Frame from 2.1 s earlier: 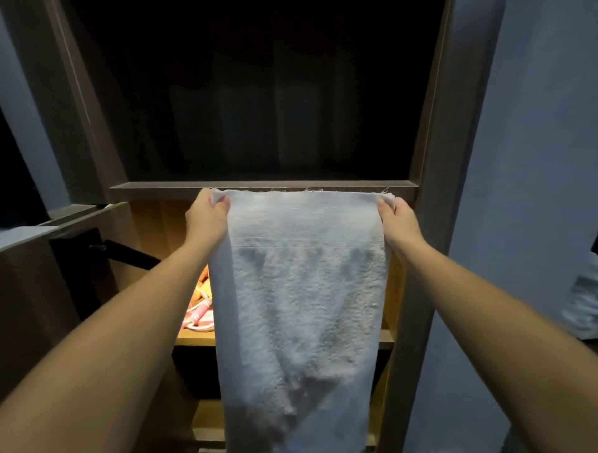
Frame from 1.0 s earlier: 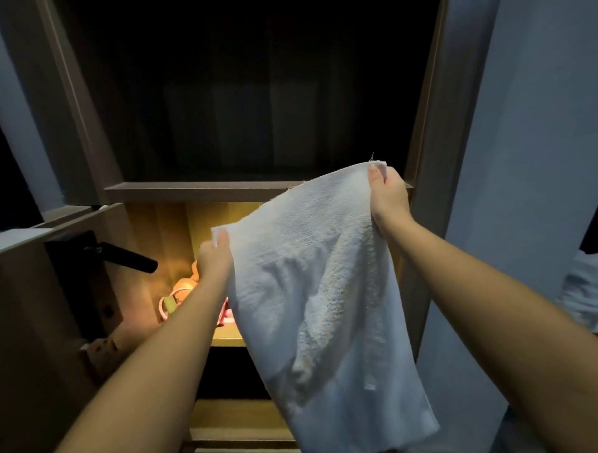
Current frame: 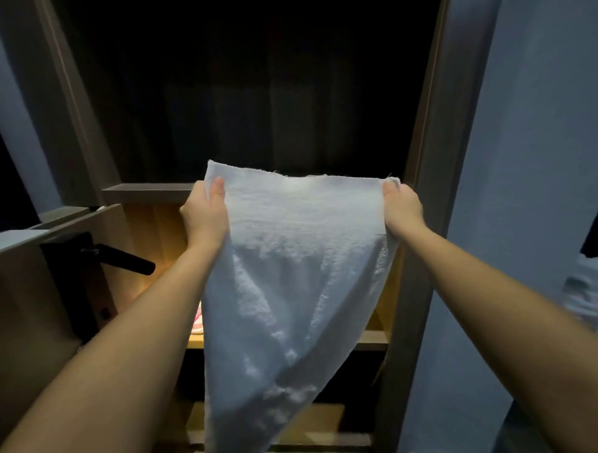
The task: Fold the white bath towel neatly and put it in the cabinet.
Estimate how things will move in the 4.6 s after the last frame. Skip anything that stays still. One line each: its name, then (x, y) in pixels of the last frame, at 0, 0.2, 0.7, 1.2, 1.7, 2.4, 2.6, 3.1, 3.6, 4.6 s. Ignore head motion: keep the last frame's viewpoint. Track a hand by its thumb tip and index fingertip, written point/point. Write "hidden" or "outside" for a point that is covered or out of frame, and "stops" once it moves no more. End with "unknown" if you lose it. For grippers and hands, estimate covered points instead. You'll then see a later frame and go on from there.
white bath towel: (285, 290) (280, 298) (279, 313) (308, 302) (310, 451) outside outside outside outside outside
left hand: (216, 177)/(219, 197) (203, 176)/(211, 194) (222, 170)/(222, 192) (223, 195)/(226, 212) (183, 366)/(196, 377) outside outside outside outside outside
right hand: (391, 179)/(383, 191) (370, 215)/(369, 224) (374, 217)/(368, 225) (387, 188)/(380, 211) (433, 344)/(419, 366) outside outside outside outside outside

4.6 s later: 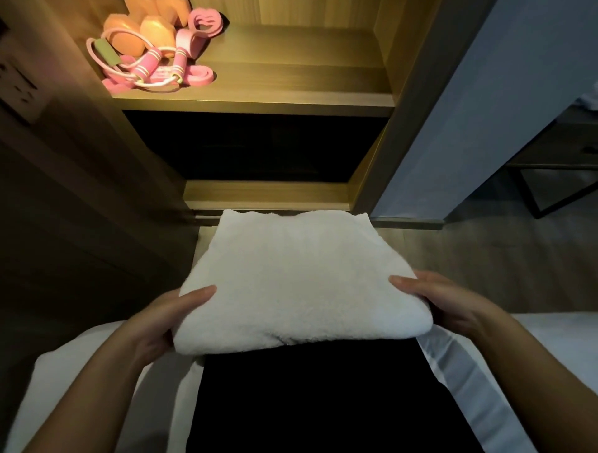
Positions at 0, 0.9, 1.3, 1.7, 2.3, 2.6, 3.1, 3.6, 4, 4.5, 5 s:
white bath towel: (301, 282) (303, 286) (296, 282) (301, 149) (311, 63) (313, 52) (307, 137) (312, 279) (315, 282) (282, 293) (279, 292)
left hand: (222, 294)/(218, 294) (208, 323)/(193, 294) (200, 339)/(205, 290) (162, 100)/(163, 73) outside outside (172, 73)/(180, 51) (228, 333)/(236, 293) (260, 325)/(271, 304) (183, 286)/(203, 305) (220, 269)/(258, 279)
right hand: (387, 279)/(377, 283) (416, 326)/(411, 286) (398, 313)/(387, 282) (433, 111)/(437, 87) outside outside (439, 90)/(432, 71) (410, 323)/(383, 288) (368, 319)/(360, 297) (268, 275)/(263, 250) (273, 266)/(266, 246)

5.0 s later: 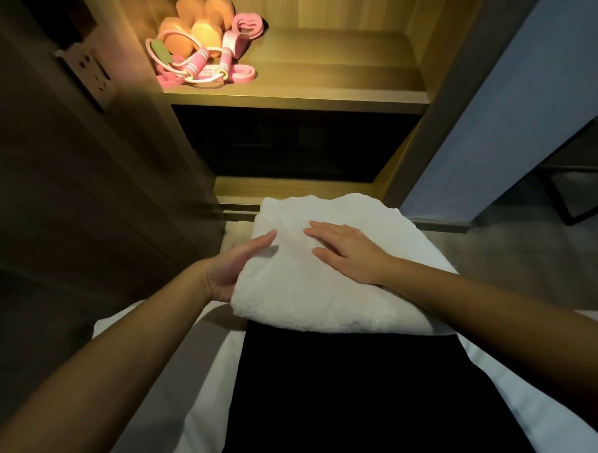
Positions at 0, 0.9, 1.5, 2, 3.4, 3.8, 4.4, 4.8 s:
white bath towel: (322, 269) (329, 270) (322, 269) (328, 276) (353, 274) (354, 276) (349, 314) (343, 322)
left hand: (278, 237)/(305, 254) (295, 239)/(321, 250) (255, 258)/(286, 274) (257, 299)/(250, 274) (348, 274)/(338, 246) (293, 254)/(256, 243) (284, 247)/(272, 271) (269, 234)/(256, 239)
right hand: (313, 248)/(305, 230) (311, 247)/(306, 229) (308, 244)/(302, 224) (331, 254)/(331, 230) (447, 300)/(430, 296) (434, 267)/(426, 282) (420, 251)/(413, 274) (398, 220)/(411, 222)

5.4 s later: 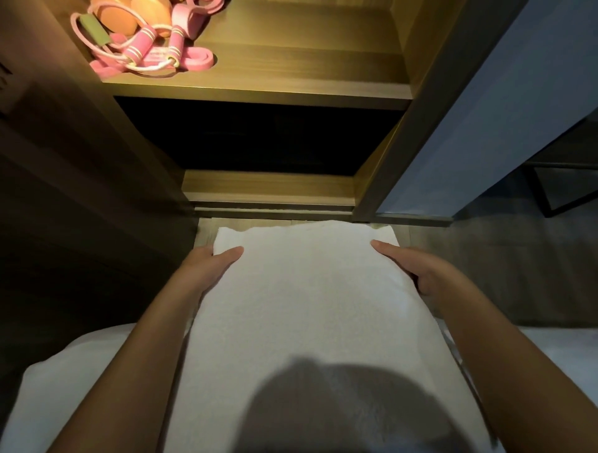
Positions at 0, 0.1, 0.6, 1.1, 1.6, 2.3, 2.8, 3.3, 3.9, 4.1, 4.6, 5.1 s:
white bath towel: (316, 341) (318, 341) (312, 330) (313, 327) (311, 319) (316, 296) (324, 224) (337, 273) (312, 318) (311, 315) (309, 302) (309, 294)
left hand: (240, 246)/(229, 256) (237, 245)/(231, 255) (221, 229)/(221, 227) (238, 232)/(231, 251) (239, 226)/(219, 225) (194, 179)/(192, 168) (128, 118)/(102, 98) (2, 66)/(49, 19) (236, 230)/(228, 236) (249, 229)/(231, 241) (283, 238)/(280, 240) (279, 230)/(276, 238)
right hand: (369, 243)/(373, 261) (370, 248)/(372, 263) (378, 221)/(374, 218) (358, 230)/(362, 241) (364, 227)/(371, 230) (431, 184)/(429, 157) (513, 137)/(528, 100) outside/(563, 51) (382, 238)/(382, 233) (370, 233)/(390, 233) (336, 241)/(327, 233) (340, 239)/(329, 243)

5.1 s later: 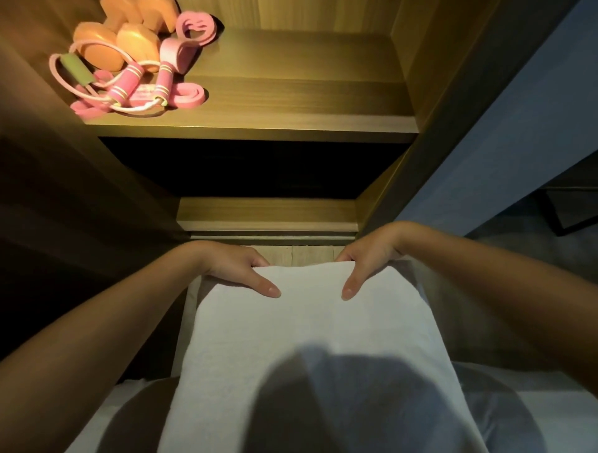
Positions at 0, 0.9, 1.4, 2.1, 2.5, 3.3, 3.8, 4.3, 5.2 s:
white bath towel: (313, 364) (314, 383) (316, 398) (318, 406) (320, 419) (320, 403) (321, 401) (321, 403) (315, 399)
left hand: (277, 291)/(274, 293) (247, 274)/(234, 268) (232, 291)/(222, 311) (219, 358)/(210, 361) (217, 434)/(207, 431) (227, 292)/(230, 316) (229, 274)/(210, 284) (229, 273)/(219, 279) (202, 355)/(199, 369)
right hand: (345, 297)/(333, 297) (375, 288)/(375, 278) (385, 284)/(386, 306) (410, 342)/(411, 353) (430, 398)/(432, 415) (387, 285)/(387, 300) (386, 265)/(394, 272) (388, 265)/(390, 279) (416, 336)/(417, 344)

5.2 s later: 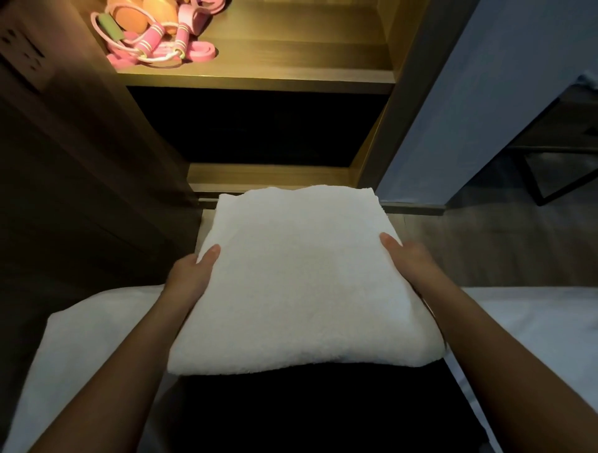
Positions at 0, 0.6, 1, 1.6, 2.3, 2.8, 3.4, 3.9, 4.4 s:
white bath towel: (303, 282) (301, 287) (305, 288) (299, 291) (302, 255) (302, 239) (301, 241) (302, 238) (299, 233)
left hand: (214, 243)/(210, 261) (217, 287)/(216, 298) (214, 301)/(198, 278) (256, 375)/(267, 312) (211, 244)/(210, 226) (225, 201)/(211, 204) (219, 214)/(206, 205) (279, 218)/(272, 196) (287, 281)/(278, 218)
right hand: (383, 231)/(387, 248) (391, 270)/(391, 284) (398, 283)/(410, 269) (360, 365)/(342, 307) (400, 214)/(393, 201) (372, 205)/(376, 212) (370, 205)/(382, 201) (333, 220)/(331, 200) (321, 278)/(320, 219)

